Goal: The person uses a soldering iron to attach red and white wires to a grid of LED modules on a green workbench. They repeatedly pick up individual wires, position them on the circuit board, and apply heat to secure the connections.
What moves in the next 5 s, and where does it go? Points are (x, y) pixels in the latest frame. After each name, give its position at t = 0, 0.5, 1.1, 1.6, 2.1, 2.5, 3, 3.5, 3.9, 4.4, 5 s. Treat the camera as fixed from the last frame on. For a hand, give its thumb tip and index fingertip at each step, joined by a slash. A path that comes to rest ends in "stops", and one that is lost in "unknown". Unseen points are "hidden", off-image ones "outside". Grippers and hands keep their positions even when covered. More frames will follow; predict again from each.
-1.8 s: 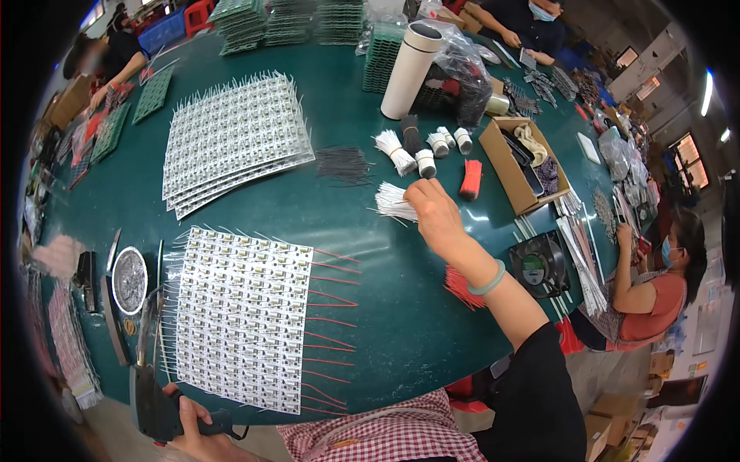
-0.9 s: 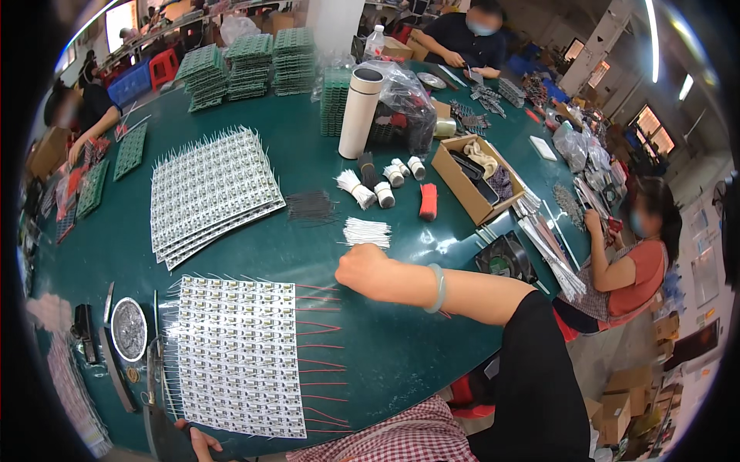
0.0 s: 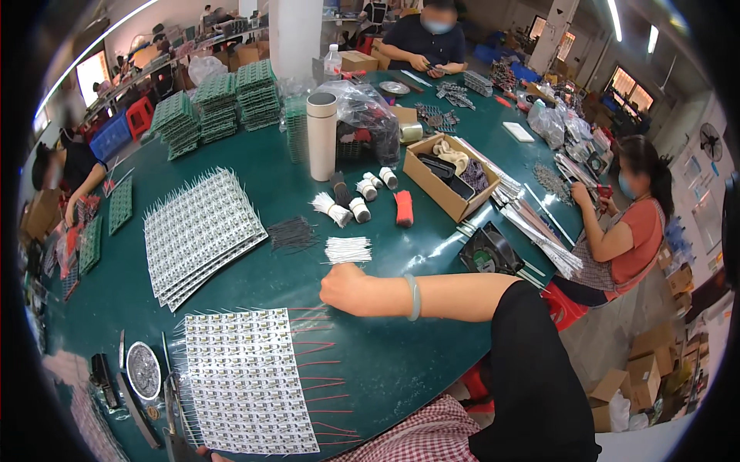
dark green soldering gun: (179, 445) (188, 434) (206, 437) (255, 385) (272, 367) (273, 364) (275, 364) (269, 370) (268, 375) (272, 379) (276, 376)
small bunch of white wires: hidden hidden (313, 300) (295, 315) (294, 315) (295, 315) (294, 315) (293, 315) (295, 314) (296, 325) (295, 325)
left hand: (220, 456)/(216, 459) outside/(221, 447) (242, 453)/(205, 440) (283, 401)/(265, 397) (288, 383)/(279, 381) (288, 380)/(280, 379) (289, 381)/(282, 382) (287, 386)/(276, 382) (287, 391)/(273, 387) (290, 396)/(278, 392) (290, 393)/(281, 391)
right hand: (350, 298)/(344, 295) (350, 298)/(337, 295) (327, 298)/(319, 298) (312, 318)/(298, 310) (312, 319)/(298, 311) (311, 320)/(298, 311) (312, 320)/(298, 311) (309, 318)/(298, 310) (312, 315)/(298, 307) (313, 328)/(301, 320) (313, 329)/(299, 319)

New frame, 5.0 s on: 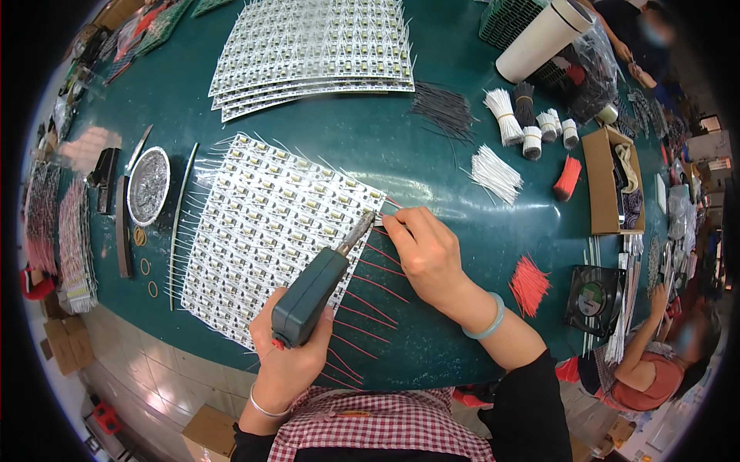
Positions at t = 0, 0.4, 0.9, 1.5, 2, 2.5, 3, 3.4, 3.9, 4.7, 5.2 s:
dark green soldering gun: (320, 277) (310, 280) (300, 291) (308, 293) (307, 294) (312, 294) (301, 298) (292, 306) (299, 310) (292, 316) (305, 310)
small bunch of white wires: (380, 221) (380, 219) (378, 234) (373, 236) (373, 236) (373, 237) (373, 239) (383, 244) (370, 251) stops
left hand: (326, 309)/(315, 300) (323, 312)/(310, 302) (317, 323)/(302, 313) (317, 325)/(307, 310) (316, 326)/(307, 311) (319, 323)/(309, 314) (315, 329)/(301, 316) (309, 338)/(296, 328) (312, 340)/(300, 326) (307, 343)/(295, 331) (315, 337)/(304, 330)
right hand: (399, 237)/(392, 217) (400, 234)/(390, 217) (397, 247)/(392, 232) (389, 247)/(384, 235) (390, 247)/(384, 235) (389, 247)/(383, 236) (389, 247)/(383, 236) (399, 253)/(395, 243) (385, 259)/(380, 251) stops

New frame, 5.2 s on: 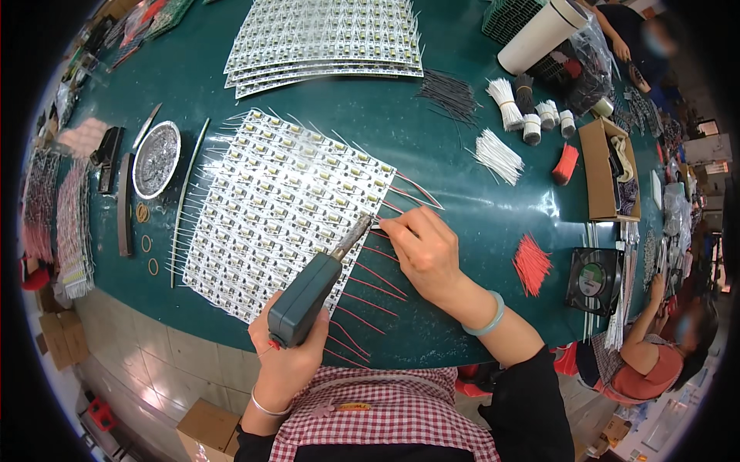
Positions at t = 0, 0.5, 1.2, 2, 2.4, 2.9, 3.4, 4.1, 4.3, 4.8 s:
dark green soldering gun: (314, 282) (75, 332) (270, 299) (313, 304) (298, 307) (297, 315) (301, 320) (303, 320) (295, 324) (291, 330)
small bunch of white wires: (377, 225) (374, 227) (372, 240) (370, 239) (370, 241) (369, 254) (363, 252) (363, 251) (364, 251) (364, 261)
left hand: (323, 311)/(313, 302) (106, 304)/(90, 289) (298, 329)/(276, 301) (320, 328)/(312, 322) (314, 331)/(305, 320) (312, 338)/(302, 328) (313, 344)/(305, 333) (314, 343)/(306, 335) (309, 346)/(300, 336) (306, 352)/(297, 342)
right hand: (392, 232)/(387, 225) (389, 233)/(384, 226) (387, 252)/(382, 240) (384, 247)/(379, 238) (386, 250)/(380, 240) (386, 263)/(382, 256) (379, 262)/(375, 255) (378, 263)/(374, 251) (378, 263)/(374, 251) (382, 274)/(375, 262)

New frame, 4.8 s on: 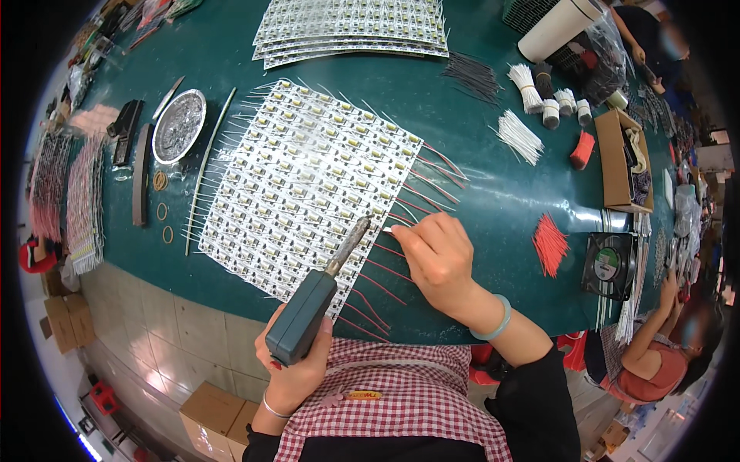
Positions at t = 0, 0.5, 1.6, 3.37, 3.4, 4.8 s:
dark green soldering gun: (311, 298) (324, 288) (311, 292) (306, 307) (306, 308) (277, 302)
left hand: (325, 322)/(316, 311) (335, 312)/(328, 302) (327, 318)/(317, 305) (321, 331)/(312, 322) (321, 330)/(312, 322) (312, 334)/(293, 306)

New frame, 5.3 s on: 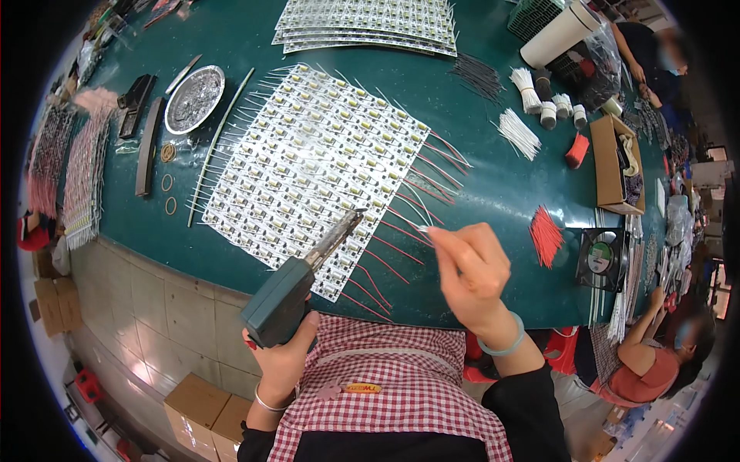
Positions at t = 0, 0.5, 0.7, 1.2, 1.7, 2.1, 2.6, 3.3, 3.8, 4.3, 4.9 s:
dark green soldering gun: (288, 285) (309, 290) (314, 288) (312, 290) (304, 293) (302, 293) (307, 305) (303, 309) (299, 312) (303, 318) (306, 319)
small bunch of white wires: (424, 230) (380, 227) (381, 228) (381, 227) (387, 231) (415, 253) (376, 240) (376, 240) (382, 245) (368, 252) (367, 252)
left hand: (311, 315)/(295, 292) (323, 318)/(312, 308) (323, 315)/(314, 304) (322, 315)/(315, 306) (319, 318)/(309, 307) (318, 320)/(309, 312) (318, 327)/(311, 318) (314, 331)/(308, 323) (313, 337)/(305, 327) (312, 341)/(306, 331) (315, 342)/(308, 335)
right hand: (438, 243)/(436, 233) (393, 237)/(390, 231) (394, 236)/(390, 230) (393, 236)/(390, 230) (400, 238)/(398, 234) (427, 263)/(425, 258) (387, 250)/(386, 244) (388, 249)/(385, 241) (393, 256)/(392, 250) (379, 263)/(378, 259) (380, 263)/(376, 258)

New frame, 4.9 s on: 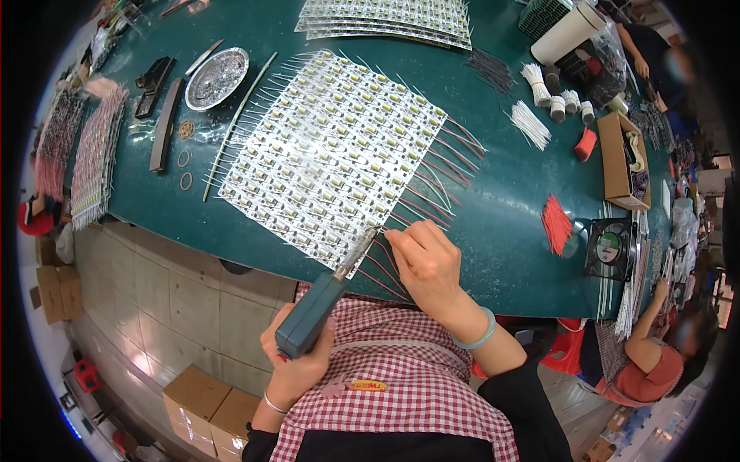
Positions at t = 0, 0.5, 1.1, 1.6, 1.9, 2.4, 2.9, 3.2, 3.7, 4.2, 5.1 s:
dark green soldering gun: (319, 298) (312, 303) (312, 311) (307, 316) (306, 314) (199, 244) (122, 184) (117, 222) (142, 247) (151, 247) (158, 234)
small bunch of white wires: (384, 231) (389, 234) (377, 244) (377, 245) (378, 243) hidden hidden hidden hidden hidden hidden
left hand: (327, 322)/(321, 314) (324, 326)/(316, 314) (321, 335)/(312, 324) (320, 336)/(313, 329) (322, 334)/(313, 325) (231, 264)/(212, 252) (149, 196)/(142, 184) (155, 238)/(141, 223) (177, 254)/(164, 246) (182, 255)/(170, 245) (190, 246)/(178, 233)
right hand: (396, 243)/(393, 237) (398, 243)/(397, 238) (386, 252)/(386, 248) (386, 252)/(388, 251) (387, 250)/(389, 250) (425, 274)/(426, 272) (468, 273)/(501, 246) (523, 175)/(552, 136) (506, 152)/(507, 140) (514, 141)/(522, 138) (528, 144)/(529, 139)

